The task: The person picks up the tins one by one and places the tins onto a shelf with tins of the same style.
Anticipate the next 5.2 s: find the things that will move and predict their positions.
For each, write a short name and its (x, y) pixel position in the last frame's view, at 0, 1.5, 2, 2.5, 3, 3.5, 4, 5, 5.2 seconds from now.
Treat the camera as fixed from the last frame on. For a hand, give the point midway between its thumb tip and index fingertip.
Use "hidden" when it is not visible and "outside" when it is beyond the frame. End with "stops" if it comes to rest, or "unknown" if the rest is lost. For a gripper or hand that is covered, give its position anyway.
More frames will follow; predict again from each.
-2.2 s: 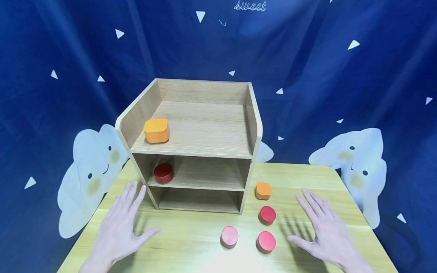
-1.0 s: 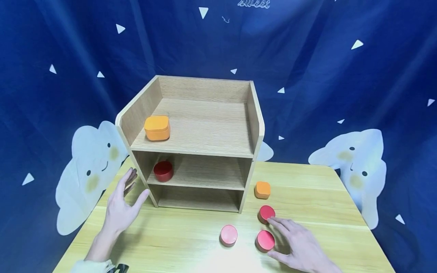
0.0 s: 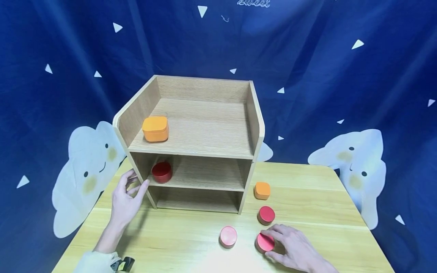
round red tin: (265, 242) (258, 240) (248, 234) (240, 231) (228, 225) (216, 212) (203, 199) (185, 182) (184, 179)
right hand: (262, 245) (255, 245) (246, 238) (237, 234) (225, 229) (214, 215) (200, 202) (181, 184) (180, 181)

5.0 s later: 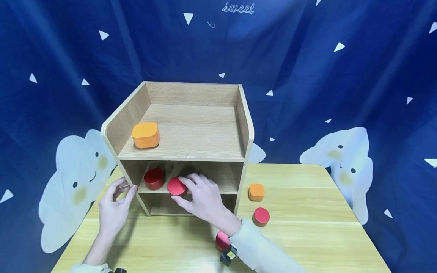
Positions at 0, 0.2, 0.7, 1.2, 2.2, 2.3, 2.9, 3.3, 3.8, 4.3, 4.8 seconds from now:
right hand: (174, 189) (173, 186) (171, 181) (171, 180) (189, 203) (193, 206) (207, 226) (216, 233) (222, 239) (223, 243) (222, 244)

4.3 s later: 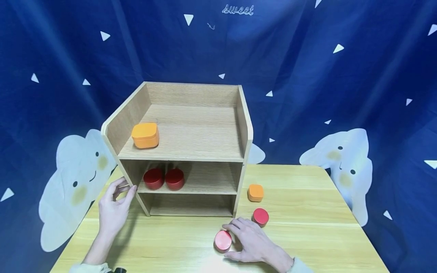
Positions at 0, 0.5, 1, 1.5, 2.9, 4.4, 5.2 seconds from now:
round red tin: (223, 241) (222, 241) (221, 242) (220, 241) (209, 228) (197, 196) (194, 186)
right hand: (222, 243) (221, 244) (220, 245) (219, 245) (207, 230) (196, 197) (193, 186)

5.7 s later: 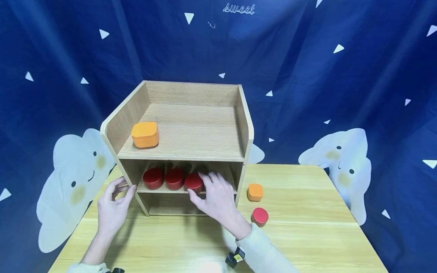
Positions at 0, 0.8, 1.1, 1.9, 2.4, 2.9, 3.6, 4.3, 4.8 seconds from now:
right hand: (193, 183) (192, 179) (196, 183) (212, 203) (232, 208) (245, 210) (255, 216) (258, 218) (259, 219)

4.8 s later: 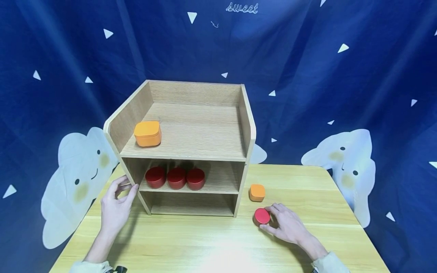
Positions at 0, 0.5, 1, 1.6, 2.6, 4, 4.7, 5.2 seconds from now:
round red tin: (262, 217) (261, 218) (260, 220) (256, 221) (244, 223) (221, 205) (216, 197) (216, 194)
right hand: (261, 219) (260, 221) (259, 223) (255, 226) (243, 227) (220, 208) (216, 200) (215, 197)

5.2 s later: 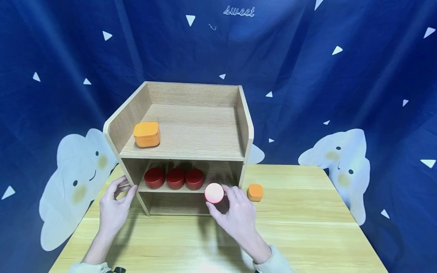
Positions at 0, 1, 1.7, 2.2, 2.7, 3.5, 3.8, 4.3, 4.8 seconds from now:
round red tin: (214, 193) (212, 186) (214, 181) stops
right hand: (214, 196) (213, 189) (215, 184) (221, 195) (242, 200) (253, 200) (251, 198) (250, 193) (252, 193)

